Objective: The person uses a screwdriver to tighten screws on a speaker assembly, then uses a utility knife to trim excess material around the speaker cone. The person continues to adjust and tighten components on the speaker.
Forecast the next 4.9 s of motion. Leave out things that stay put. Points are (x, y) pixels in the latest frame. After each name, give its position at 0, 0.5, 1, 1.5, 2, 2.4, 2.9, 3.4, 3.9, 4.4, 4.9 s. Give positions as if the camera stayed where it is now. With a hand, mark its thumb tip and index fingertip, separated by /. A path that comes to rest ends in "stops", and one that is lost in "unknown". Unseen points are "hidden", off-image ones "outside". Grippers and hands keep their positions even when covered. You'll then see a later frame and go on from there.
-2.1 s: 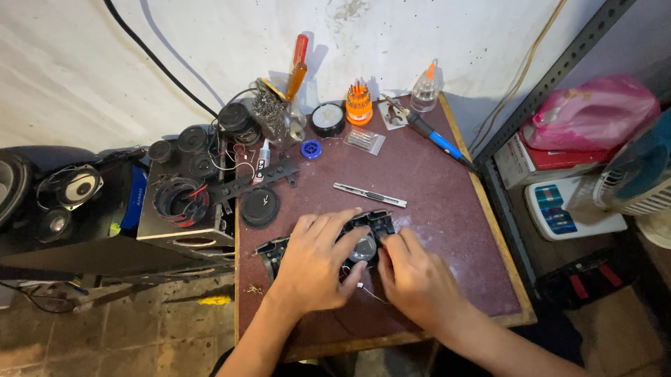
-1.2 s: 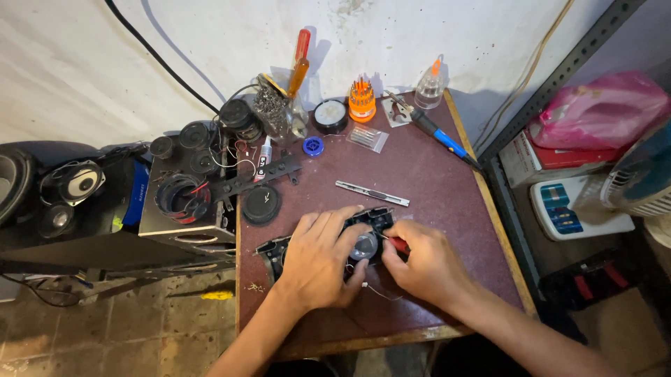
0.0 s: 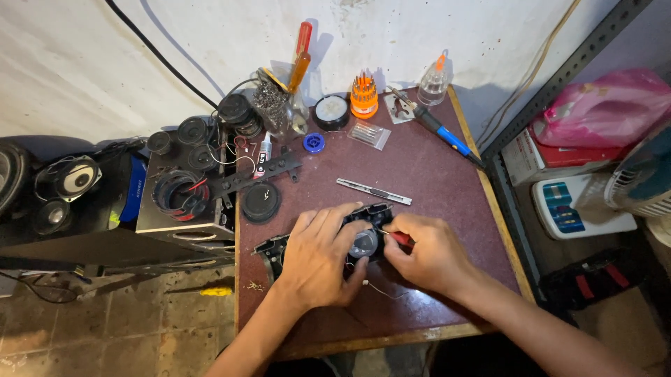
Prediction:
left hand: (366, 260)/(369, 223) (366, 259)/(368, 225) (366, 261)/(370, 226) (365, 260)/(369, 226) (365, 261)/(368, 226) (364, 261)/(368, 227) (363, 261)/(367, 227) (362, 261)/(367, 226) (371, 261)/(371, 228) (383, 263)/(369, 226) (381, 261)/(368, 228)

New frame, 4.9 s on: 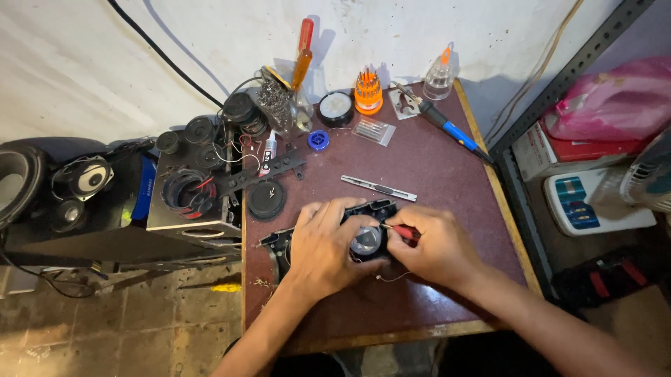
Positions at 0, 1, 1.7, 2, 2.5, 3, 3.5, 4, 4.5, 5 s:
small red-handled screwdriver: (405, 231) (400, 237) (401, 236) (404, 234) (407, 230) (410, 229) (444, 208) (420, 179) (435, 169) (440, 147)
right hand: (389, 230)/(393, 231) (387, 234)/(398, 242) (386, 234)/(392, 232) (389, 235)/(395, 230) (393, 233)/(400, 230) (392, 233)/(396, 228) (423, 205)/(416, 200) (404, 184)/(406, 177) (396, 240)/(395, 227) (442, 159)/(439, 143)

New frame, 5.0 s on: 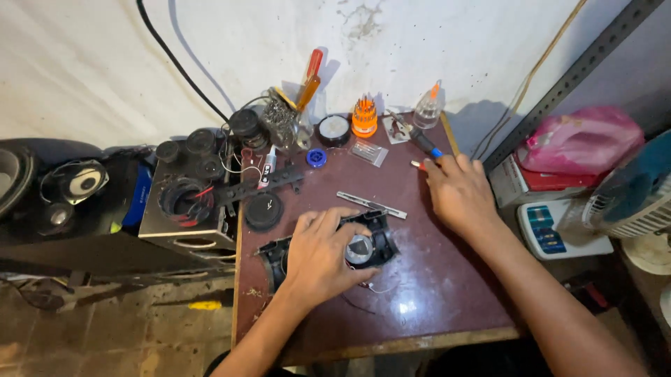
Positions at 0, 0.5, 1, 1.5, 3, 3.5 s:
small red-handled screwdriver: (428, 171) (423, 187) (396, 251) (392, 256) (401, 227) (397, 227)
left hand: (370, 269)/(364, 236) (370, 270)/(366, 237) (371, 269)/(364, 235) (371, 267)/(363, 234) (363, 279)/(368, 240) (365, 271)/(355, 251)
right hand: (430, 181)/(427, 167) (418, 198)/(421, 185) (374, 252)/(371, 240) (377, 252)/(376, 252) (377, 225)/(390, 245) (376, 223)/(387, 244)

